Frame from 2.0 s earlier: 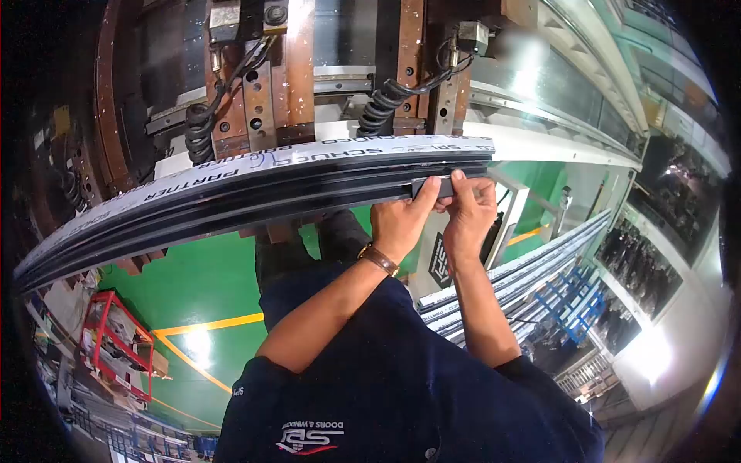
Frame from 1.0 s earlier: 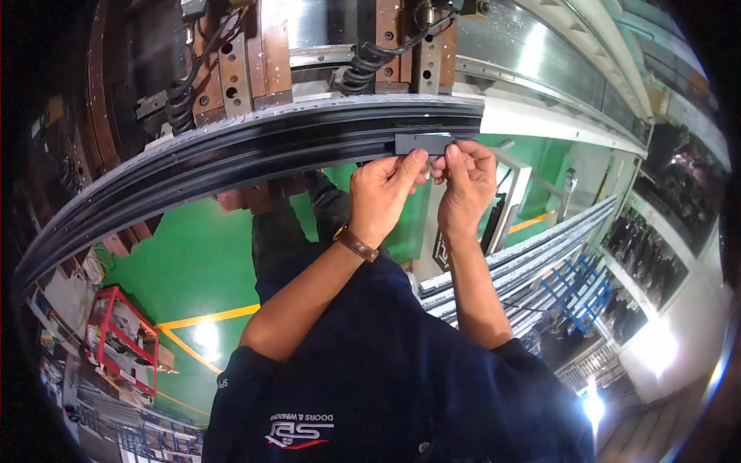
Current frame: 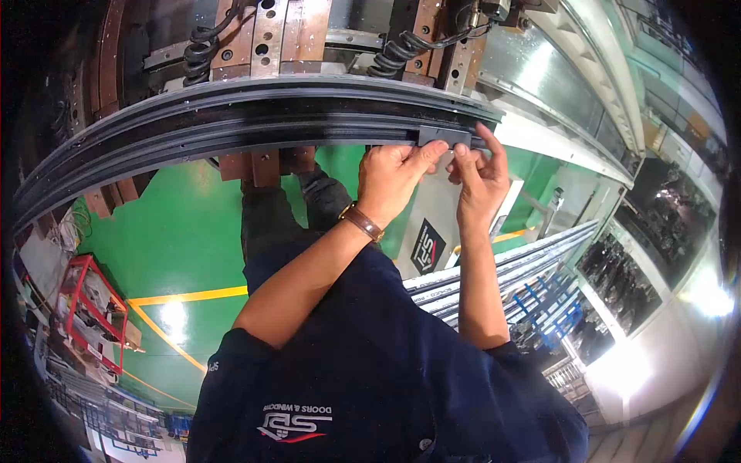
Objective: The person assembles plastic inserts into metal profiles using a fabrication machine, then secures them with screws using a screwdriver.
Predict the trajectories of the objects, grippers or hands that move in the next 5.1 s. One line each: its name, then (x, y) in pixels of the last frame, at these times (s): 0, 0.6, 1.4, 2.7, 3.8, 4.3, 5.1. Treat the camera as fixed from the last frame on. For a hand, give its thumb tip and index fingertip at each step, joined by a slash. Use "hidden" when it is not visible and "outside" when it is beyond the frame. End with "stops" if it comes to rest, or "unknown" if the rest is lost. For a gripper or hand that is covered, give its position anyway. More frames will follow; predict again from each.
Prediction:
dark gray plastic insert: (445, 138) (440, 136) (437, 136) (466, 150) (475, 154) (472, 152) (454, 146)
left hand: (437, 149)/(428, 160) (438, 151)/(427, 163) (441, 146)/(431, 163) (446, 159)/(447, 135) (465, 163)/(478, 149) (459, 163)/(478, 146) (436, 163)/(419, 143)
right hand: (460, 147)/(474, 131) (448, 154)/(460, 130) (450, 149)/(457, 128) (482, 164)/(503, 145) (448, 209)/(450, 202) (459, 210)/(460, 199) (482, 155)/(480, 156)

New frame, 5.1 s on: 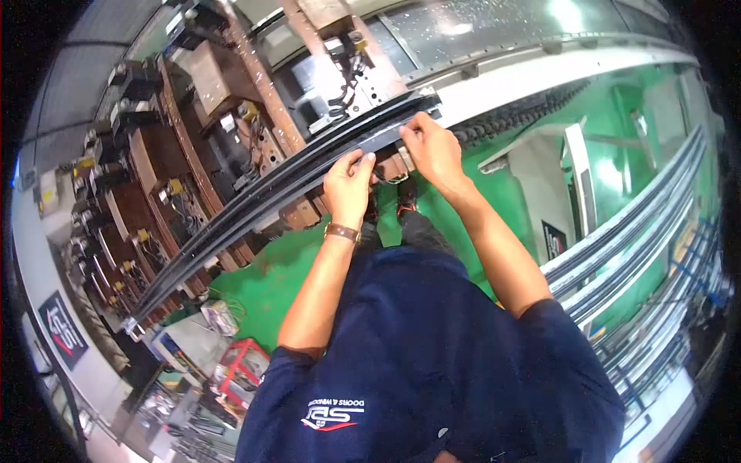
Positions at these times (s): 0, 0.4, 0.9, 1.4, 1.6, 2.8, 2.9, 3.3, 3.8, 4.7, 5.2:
dark gray plastic insert: (381, 140) (379, 140) (378, 140) (376, 139) (382, 136) (382, 136) (380, 137) (381, 140) (374, 145) (364, 150) (359, 152)
left hand: (371, 158)/(364, 154) (361, 155)/(363, 154) (358, 155)/(362, 152) (361, 160)/(351, 143) (373, 158)/(361, 133) (375, 151)/(368, 136) (374, 152)/(367, 137) (377, 152)/(369, 136) (367, 170)/(350, 153) (323, 186)/(301, 171) (324, 187)/(300, 174)
right hand: (404, 130)/(414, 131) (402, 128)/(409, 135) (400, 129)/(406, 136) (405, 124)/(412, 130) (408, 122)/(416, 130) (399, 133)/(408, 118) (398, 143)/(392, 116) (401, 143)/(388, 124) (401, 142)/(393, 124) (365, 159)/(355, 142) (365, 160)/(354, 142)

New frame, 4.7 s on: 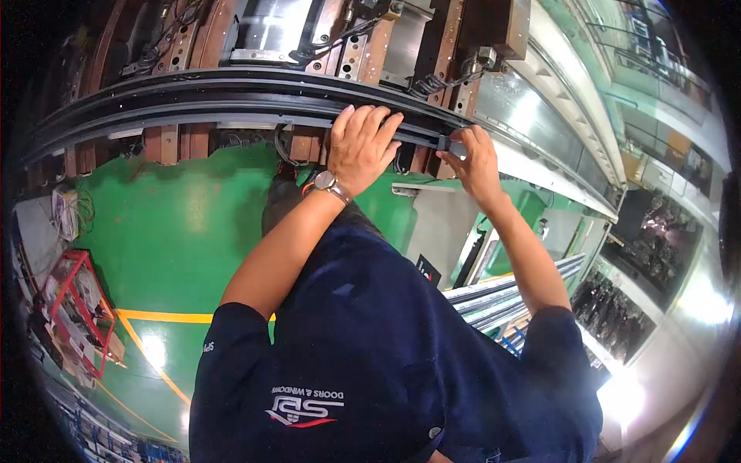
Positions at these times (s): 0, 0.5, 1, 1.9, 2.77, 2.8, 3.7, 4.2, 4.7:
dark gray plastic insert: (455, 148) (447, 144) (454, 152) (458, 147) (446, 145) (445, 146) (444, 150) (435, 152) (452, 147)
left hand: (397, 145)/(401, 116) (399, 147)/(397, 118) (417, 156)/(407, 135) (451, 151)/(433, 144) (445, 151)/(435, 148) (444, 151)/(435, 147) (442, 151)/(431, 146) (431, 155)/(424, 143) (444, 157)/(453, 130)
right hand: (445, 153)/(457, 137) (445, 154)/(450, 134) (454, 163)/(458, 144) (478, 164)/(472, 157) (481, 189)/(480, 185) (477, 191)/(476, 187) (441, 195)/(439, 191) (441, 193)/(438, 189) (482, 183)/(489, 172)

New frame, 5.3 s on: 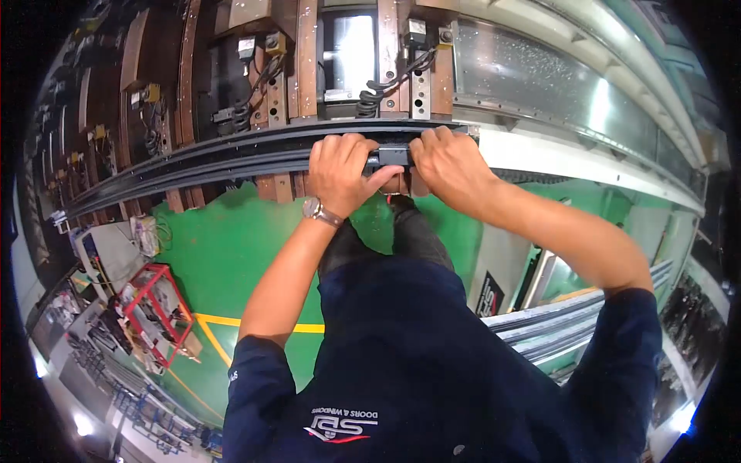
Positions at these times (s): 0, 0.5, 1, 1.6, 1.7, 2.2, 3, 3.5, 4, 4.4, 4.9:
left hand: (397, 170)/(374, 149) (391, 173)/(368, 151) (392, 174)/(367, 152) (392, 177)/(367, 156) (394, 176)/(368, 152) (303, 231)/(293, 227) (265, 341)/(265, 339) (237, 355)/(245, 348) (213, 375)/(217, 365) (197, 386)/(197, 377) (190, 378)/(195, 371)
right hand: (431, 164)/(433, 156) (422, 167)/(425, 154) (415, 170)/(426, 155) (420, 170)/(428, 153) (444, 173)/(451, 166) (387, 239)/(387, 226) (264, 262)/(274, 256) (182, 293)/(190, 286) (169, 355)/(171, 351) (160, 358)/(162, 355) (154, 369)/(156, 369)

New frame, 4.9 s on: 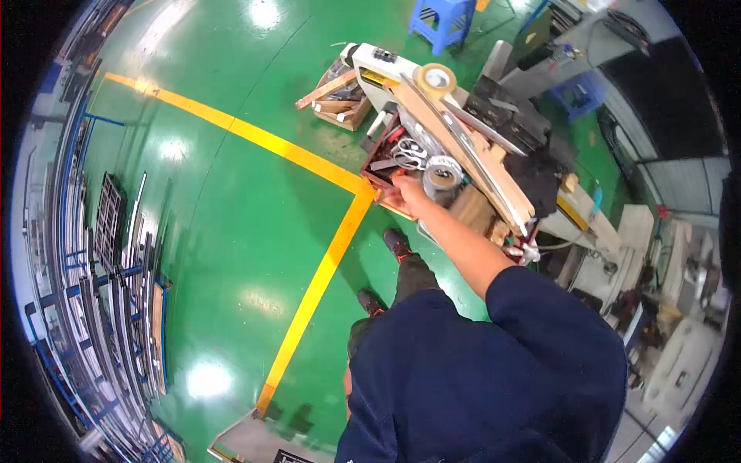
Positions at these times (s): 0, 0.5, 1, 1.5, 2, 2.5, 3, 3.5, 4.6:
red T-handle screwdriver: hidden hidden hidden hidden (402, 155) (381, 166) (386, 165) (369, 177) outside
left hand: (344, 357)/(347, 359) (358, 352)/(361, 356) (360, 350)/(364, 354) (365, 353)/(371, 355) (370, 353)/(374, 355) (372, 365)/(375, 365) (385, 368)/(388, 369) (382, 380)/(387, 378) outside
right hand: (393, 179)/(390, 183) (387, 138)/(384, 136) (385, 132)/(387, 134) (384, 146)/(379, 149) (404, 160)/(402, 164) (391, 178)/(387, 172) (399, 172)/(398, 165) (381, 181)/(382, 168) outside

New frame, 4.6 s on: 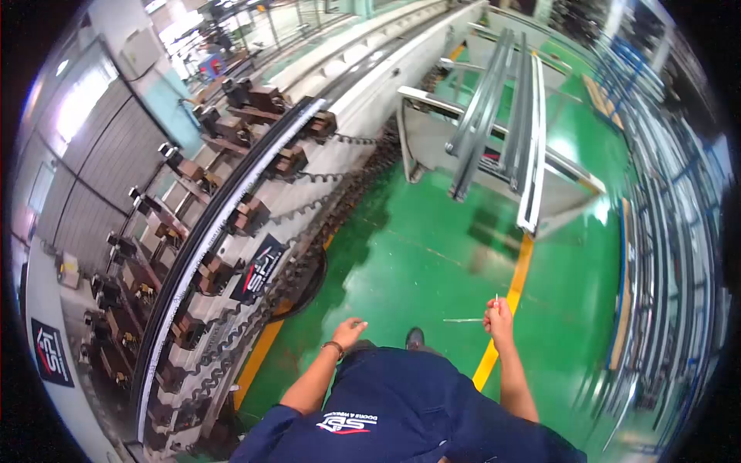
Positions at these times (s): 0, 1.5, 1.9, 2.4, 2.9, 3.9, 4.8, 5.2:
dark gray plastic insert: hidden (304, 109) (303, 108) (304, 108) (304, 108) (303, 105) (297, 162) (268, 247)
red T-handle screwdriver: (477, 319) (309, 88) (308, 88) (312, 91) (308, 87) (314, 86) (294, 123) (263, 212)
left hand: (365, 320)/(359, 318) (300, 104)/(313, 111) (300, 103)/(313, 109) (300, 103)/(314, 111) (299, 102)/(313, 111) (299, 103)/(310, 101) (292, 160)/(297, 161) (268, 245)/(254, 248)
right hand: (492, 306)/(490, 307) (307, 85)/(310, 87) (305, 86)/(307, 88) (306, 89)/(309, 91) (305, 85)/(308, 86) (312, 78)/(314, 81) (284, 111)/(288, 115) (244, 201)/(250, 202)

